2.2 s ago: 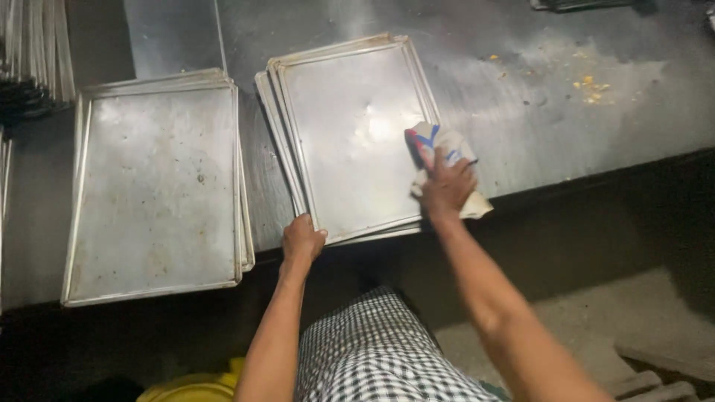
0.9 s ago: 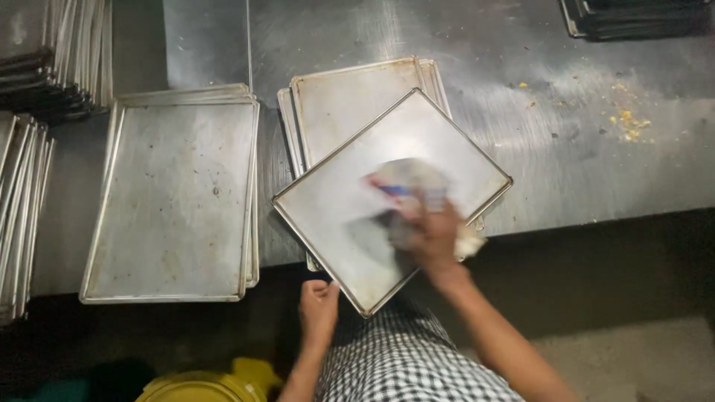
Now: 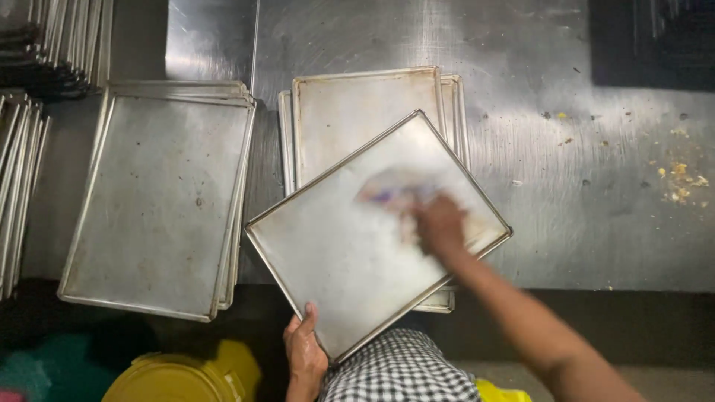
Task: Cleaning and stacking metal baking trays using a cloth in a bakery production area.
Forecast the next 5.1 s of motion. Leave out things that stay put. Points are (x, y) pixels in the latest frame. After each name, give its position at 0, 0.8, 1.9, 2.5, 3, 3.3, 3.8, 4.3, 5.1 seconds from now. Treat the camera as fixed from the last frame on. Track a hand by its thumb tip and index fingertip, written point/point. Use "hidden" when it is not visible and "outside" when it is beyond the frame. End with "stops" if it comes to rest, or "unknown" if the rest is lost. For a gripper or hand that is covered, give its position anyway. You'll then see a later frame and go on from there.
white cloth with red and blue print: (411, 201) (379, 215) (346, 241) (352, 205) (274, 94) (282, 176) (320, 87) (425, 51) (416, 210)
metal baking tray: (378, 234) (124, 252) (164, 220) (146, 202) stops
metal baking tray: (352, 121) (352, 121) (352, 121) (363, 179) (390, 186) (383, 175) (373, 188) (369, 181) (368, 175)
left hand: (306, 306)/(314, 301) (48, 368)/(48, 352) (62, 264)/(54, 272) (278, 285)/(263, 292) (291, 279)/(281, 279) (289, 272)/(279, 274) (297, 268)/(286, 270) (303, 262)/(286, 266) (292, 273)/(279, 280)
right hand: (420, 222)/(408, 202) (388, 225)/(384, 194) (215, 238)/(245, 212) (352, 228)/(351, 192) (279, 118)/(278, 92) (283, 191)/(276, 166) (322, 106)/(323, 94) (418, 64)/(425, 46) (398, 223)/(406, 197)

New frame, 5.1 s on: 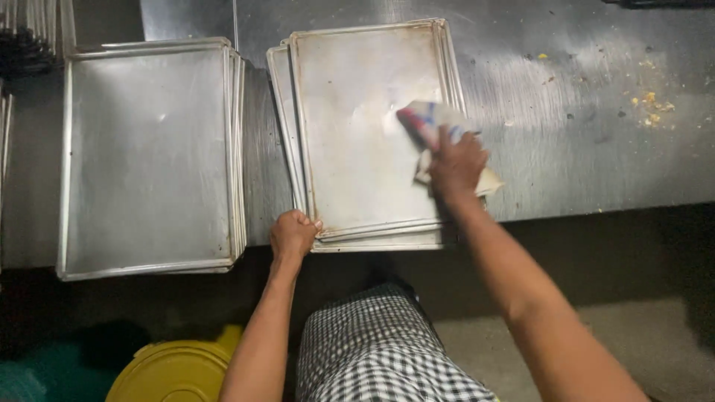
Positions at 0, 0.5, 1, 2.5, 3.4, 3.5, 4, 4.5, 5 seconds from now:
white cloth with red and blue print: (445, 140) (434, 205) (564, 289) (421, 159) (413, 151) (413, 158) (422, 133) (323, 132) (311, 135)
metal baking tray: (378, 132) (383, 131) (331, 65) (380, 183) (130, 176) (138, 190) (165, 150) stops
metal baking tray: hidden hidden (393, 132) (393, 132) (393, 132) (393, 132) (393, 132) (397, 147) (395, 150)
left hand: (322, 219)/(309, 228) (323, 220)/(311, 226) (266, 141)/(266, 137) (337, 242)/(333, 234) (92, 267)/(100, 246) (117, 275)/(127, 253) (270, 227)/(259, 225) (327, 219)/(313, 222) (316, 221)/(307, 222)
right hand: (425, 158)/(433, 129) (425, 216)/(426, 191) (568, 286)/(572, 281) (424, 176)/(417, 152) (412, 170)/(416, 138) (414, 172)/(416, 141) (420, 160)/(425, 126) (323, 147)/(321, 126) (317, 138)/(310, 116)

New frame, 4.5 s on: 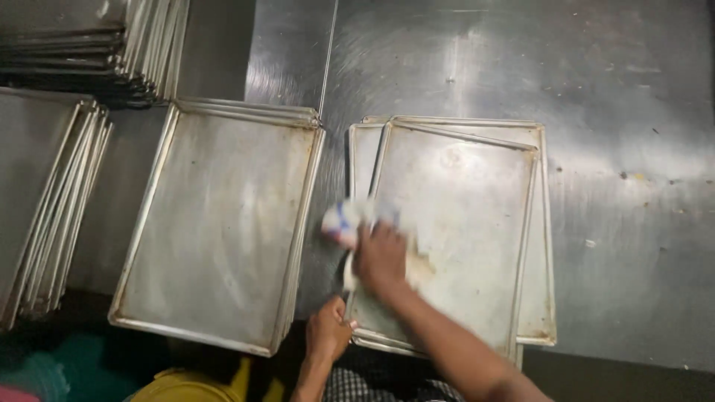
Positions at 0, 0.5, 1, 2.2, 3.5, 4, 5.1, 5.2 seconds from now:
white cloth with red and blue print: (369, 234) (356, 231) (446, 159) (432, 311) (348, 320) (397, 225) (483, 298) (477, 305)
metal baking tray: (441, 240) (437, 236) (431, 245) (441, 225) (429, 261) (422, 250) (124, 248) (177, 270)
left hand: (355, 320)/(341, 321) (343, 309)/(334, 309) (346, 307)/(331, 305) (347, 314)/(340, 318) (367, 363)/(370, 353) (375, 362)/(375, 358) outside outside
right hand: (366, 248)/(368, 225) (361, 231)/(358, 208) (441, 166)/(447, 145) (423, 334)/(431, 311) (359, 337)/(343, 313) (405, 246)/(404, 213) (473, 316)/(486, 291) (465, 323)/(479, 300)

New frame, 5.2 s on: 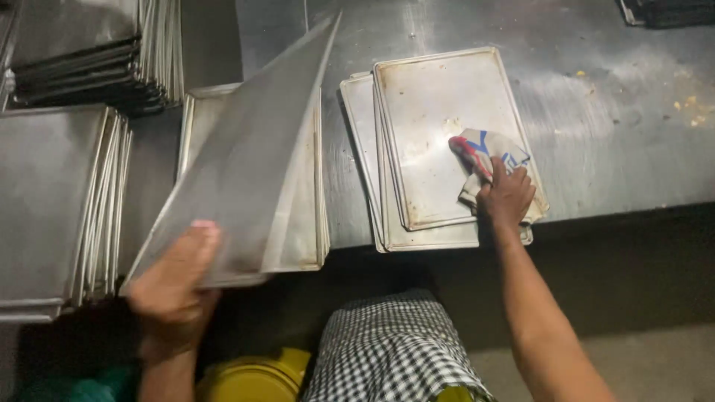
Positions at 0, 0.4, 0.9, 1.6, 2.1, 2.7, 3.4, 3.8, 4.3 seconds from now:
white cloth with red and blue print: (494, 165) (485, 166) (520, 129) (519, 96) (393, 162) (388, 162) (434, 137) (485, 27) (411, 173)
metal baking tray: (240, 173) (241, 171) (235, 147) stops
metal baking tray: (456, 136) (456, 136) (455, 141) (455, 109) (446, 121) (436, 124) (442, 130) (442, 133) (443, 127)
left hand: (207, 255)/(207, 231) (263, 267)/(261, 239) (384, 109)/(365, 138) (413, 196)/(400, 202) (398, 213)/(392, 207) (393, 213)/(390, 215) (394, 216)/(386, 219) (393, 221)/(390, 223) (383, 220)/(380, 220)
right hand: (488, 187)/(494, 159) (482, 188)/(488, 160) (537, 123)/(543, 115) (530, 100)/(529, 92) (400, 186)/(385, 154) (388, 160)/(380, 138) (443, 142)/(432, 126) (477, 34)/(484, 23) (423, 188)/(418, 164)

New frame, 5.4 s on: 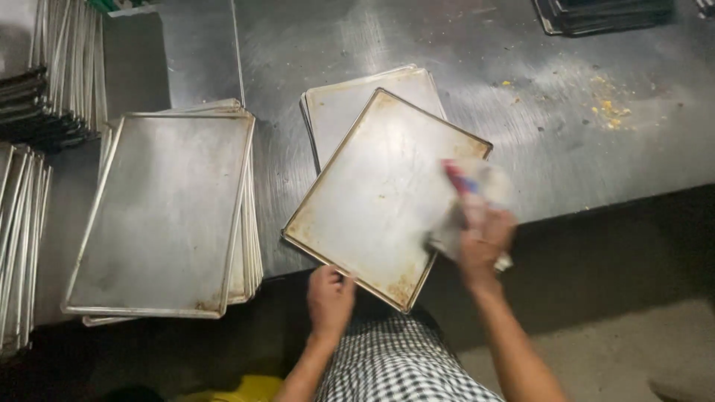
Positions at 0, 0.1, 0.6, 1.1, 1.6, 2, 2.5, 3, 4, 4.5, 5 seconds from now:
white cloth with red and blue print: (471, 207) (380, 198) (405, 84) (491, 128) (457, 212) (421, 207) (444, 214) (371, 233) (351, 175) (342, 151) (343, 247)
metal baking tray: (388, 199) (385, 202) (392, 217) (390, 211) (270, 167) (146, 252) (191, 242) (175, 213) stops
metal baking tray with a brown stain: (344, 117) (344, 117) (344, 117) (344, 117) (344, 117) (344, 117) (344, 117) (398, 181) (389, 166) (389, 172) (397, 191)
left hand: (357, 279)/(346, 273) (343, 274)/(338, 270) (351, 278)/(346, 275) (347, 272)/(345, 272) (166, 279)/(170, 270) (60, 393)/(56, 370) (215, 327)/(218, 314) (342, 259)/(338, 259) (337, 260)/(328, 268) (335, 264)/(329, 270) (329, 274)/(327, 283)
right hand: (474, 226)/(472, 217) (396, 229)/(390, 215) (392, 111)/(394, 93) (482, 135)/(487, 115) (459, 213)/(466, 195) (425, 230)/(425, 211) (441, 239)/(447, 215) (377, 256)/(367, 224) unknown

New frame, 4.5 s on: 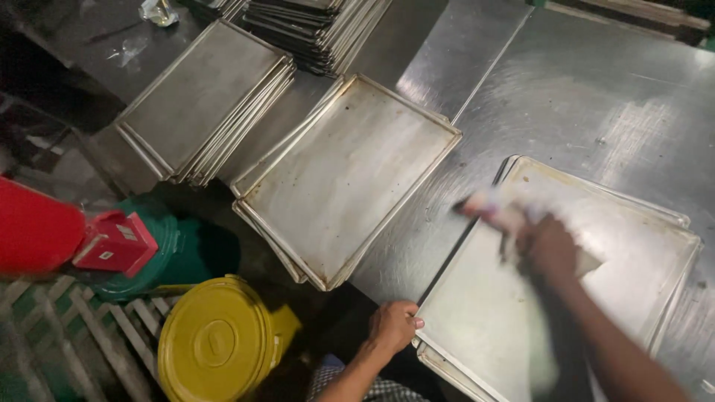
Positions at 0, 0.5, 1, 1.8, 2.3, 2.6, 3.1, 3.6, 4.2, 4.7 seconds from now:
white cloth with red and blue print: (520, 226) (443, 314) outside (431, 290) (527, 242) (632, 325) outside outside (521, 354) (564, 171)
metal baking tray with a brown stain: (553, 285) (542, 309) (521, 254) (504, 297) (503, 298) (496, 296) (432, 252) (331, 189) (336, 172) (336, 172)
metal baking tray: hidden hidden (633, 262) (633, 262) (633, 262) (633, 262) (633, 262) (633, 262) (547, 305) (549, 307)
left hand: (424, 320)/(414, 319) (412, 320)/(403, 325) (405, 246)/(403, 247) (412, 327)/(416, 319) (415, 334)/(415, 327) (413, 337)/(412, 333) (347, 287)/(364, 273) (277, 255)/(297, 247) (420, 342)/(421, 347) (424, 345)/(417, 353)
right hand: (517, 244)/(532, 230) (447, 333)/(457, 300) outside (433, 312)/(437, 277) (517, 259)/(535, 236) (608, 341)/(621, 335) outside outside (495, 360)/(520, 341) (550, 186)/(560, 168)

